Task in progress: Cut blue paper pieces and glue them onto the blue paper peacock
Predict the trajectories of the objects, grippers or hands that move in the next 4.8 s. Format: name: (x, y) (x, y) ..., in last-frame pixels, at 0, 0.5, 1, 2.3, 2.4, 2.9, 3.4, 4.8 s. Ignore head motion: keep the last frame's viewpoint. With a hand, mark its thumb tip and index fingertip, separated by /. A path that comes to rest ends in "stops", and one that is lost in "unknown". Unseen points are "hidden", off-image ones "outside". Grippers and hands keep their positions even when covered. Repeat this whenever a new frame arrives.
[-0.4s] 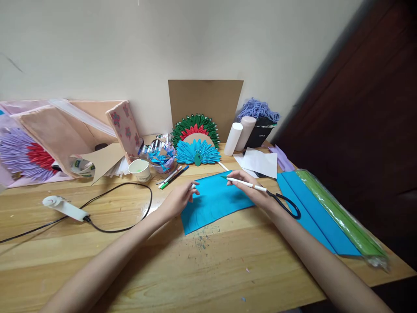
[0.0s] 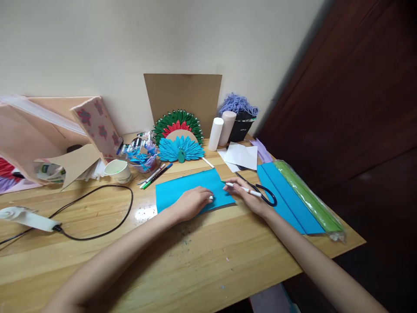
white marker pen: (244, 189) (248, 189) (251, 190) (241, 190) (241, 192) (193, 163) stops
black scissors: (261, 190) (261, 190) (261, 190) (261, 190) (261, 190) (261, 190) (253, 192) (252, 173)
blue paper sheet: (192, 190) (193, 190) (193, 190) (193, 190) (193, 190) (193, 190) (197, 197) (216, 162)
left hand: (214, 201)/(217, 198) (223, 211)/(229, 203) (223, 210)/(229, 203) (222, 203)/(217, 204) (220, 204)/(215, 206) (184, 172)/(184, 172) (186, 184)/(184, 182) (209, 158)/(209, 158)
right hand: (234, 184)/(227, 183) (231, 192)/(232, 193) (237, 197)/(238, 197) (227, 200)/(229, 202) (228, 201)/(229, 202) (235, 184)/(233, 182) (253, 195)/(256, 191) (240, 168)/(243, 173)

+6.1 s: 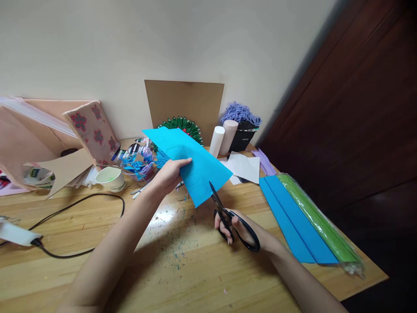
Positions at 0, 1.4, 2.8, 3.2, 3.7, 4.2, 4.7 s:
black scissors: (229, 221) (228, 223) (231, 225) (231, 219) (237, 216) (243, 217) (248, 215)
blue paper sheet: (192, 162) (201, 169) (205, 169) (205, 174) (212, 175) (217, 176) (225, 177)
left hand: (193, 158)/(195, 152) (203, 167)/(207, 165) (204, 163)/(198, 171) (202, 165)/(198, 174) (207, 171)/(204, 177) (209, 173)/(207, 178) (214, 176)/(216, 177)
right hand: (236, 218)/(218, 228) (223, 216)/(216, 227) (242, 200)/(213, 233) (234, 203)/(210, 222) (232, 203)/(214, 221) (230, 201)/(219, 224) (231, 198)/(222, 221)

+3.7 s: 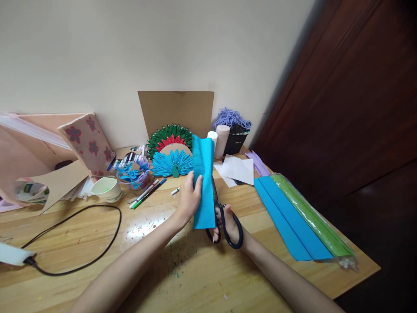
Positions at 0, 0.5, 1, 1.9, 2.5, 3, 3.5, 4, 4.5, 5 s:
black scissors: (222, 218) (222, 217) (225, 214) (227, 209) (220, 215) (224, 215) (227, 208) (206, 199) (193, 218) (192, 231)
blue paper sheet: (204, 181) (208, 182) (216, 182) (214, 191) (208, 203) (213, 209) (214, 215) (206, 209) stops
long blue paper strip: hidden hidden hidden hidden hidden hidden hidden (166, 247) (145, 236) (152, 239)
left hand: (201, 176)/(199, 182) (204, 178)/(202, 183) (209, 181)/(210, 181) (215, 185)/(214, 188) (207, 180)/(204, 190) (215, 184)/(211, 193) (219, 189)/(212, 201) (191, 197)/(191, 204) (171, 199)/(162, 209) (176, 199)/(169, 210)
right hand: (226, 207)/(211, 225) (224, 205)/(216, 228) (226, 202)/(219, 226) (225, 194)/(218, 213) (216, 202)/(212, 220) (223, 199)/(215, 221) (227, 193)/(218, 217) (196, 193)/(198, 208) (195, 205)/(183, 220) (197, 218)/(182, 238)

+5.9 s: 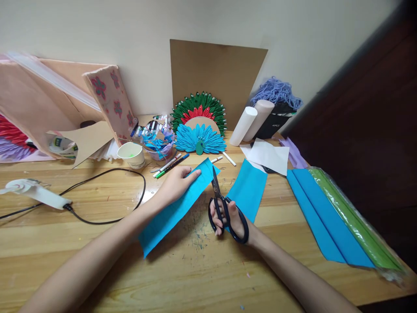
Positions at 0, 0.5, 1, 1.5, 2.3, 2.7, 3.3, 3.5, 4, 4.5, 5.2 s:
black scissors: (223, 209) (223, 210) (223, 210) (223, 209) (228, 197) (239, 193) (240, 192) (242, 192) (229, 208) (220, 219) (220, 217)
long blue paper strip: (179, 210) (174, 203) (172, 201) (169, 197) (179, 214) (201, 180) (222, 173) (231, 177) (218, 171) (223, 171) (222, 170)
left hand: (204, 171)/(192, 183) (201, 169)/(186, 180) (203, 172)/(190, 184) (199, 178)/(187, 187) (206, 208)/(191, 208) (212, 178)/(204, 174) (217, 185)/(213, 188) (222, 192)/(216, 192) (206, 172)/(201, 177) (211, 176)/(204, 180) (212, 177)/(204, 182)
right hand: (233, 202)/(213, 214) (225, 205)/(214, 214) (221, 205)/(215, 212) (222, 207)/(215, 216) (212, 199)/(213, 203) (222, 190)/(225, 193) (224, 190)/(224, 193) (226, 189)/(228, 191) (239, 190)/(214, 205) (227, 202)/(203, 222) (229, 203)/(207, 222)

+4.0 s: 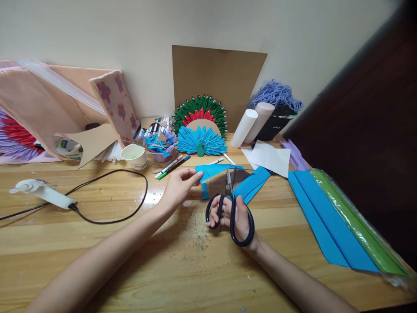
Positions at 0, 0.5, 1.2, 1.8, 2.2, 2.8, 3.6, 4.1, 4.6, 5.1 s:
black scissors: (229, 209) (220, 219) (220, 218) (221, 213) (219, 210) (221, 210) (220, 211) (219, 210) (200, 200) (174, 193)
long blue paper strip: (219, 172) (224, 172) (222, 172) (220, 169) (217, 169) (221, 174) (220, 172) (219, 172) (184, 157) (158, 144)
left hand: (206, 173)/(202, 179) (212, 178)/(205, 181) (212, 178)/(205, 183) (204, 173)/(199, 178) (206, 176)/(198, 181) (203, 179)/(200, 181) (201, 176)/(198, 181) (199, 174)/(195, 183) (173, 149)/(169, 164) (144, 136)/(137, 155)
right hand: (239, 192)/(215, 206) (227, 203)/(203, 223) (229, 204)/(207, 222) (223, 207)/(211, 221) (223, 199)/(208, 216) (231, 202)/(210, 220) (222, 206)/(212, 218) (225, 208)/(211, 219) (209, 198)/(189, 209) (188, 190)/(166, 204)

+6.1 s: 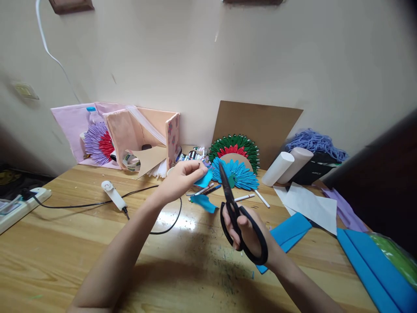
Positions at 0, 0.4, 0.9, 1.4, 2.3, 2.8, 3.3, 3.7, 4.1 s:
black scissors: (235, 215) (254, 200) (252, 199) (243, 210) (243, 219) (239, 219) stops
small blue paper piece: (204, 179) (224, 210) (221, 196) (211, 182) (208, 178) (211, 177) stops
left hand: (210, 167)/(199, 180) (236, 202)/(225, 210) (233, 201)/(230, 200) (222, 185)/(215, 190) (217, 183)/(206, 192) (216, 181)/(213, 191) (217, 183)/(213, 193) stops
right hand: (238, 215)/(225, 224) (232, 197)/(232, 202) (232, 197)/(234, 202) (260, 208)/(223, 218) (251, 219)/(239, 232) (250, 215)/(232, 230) stops

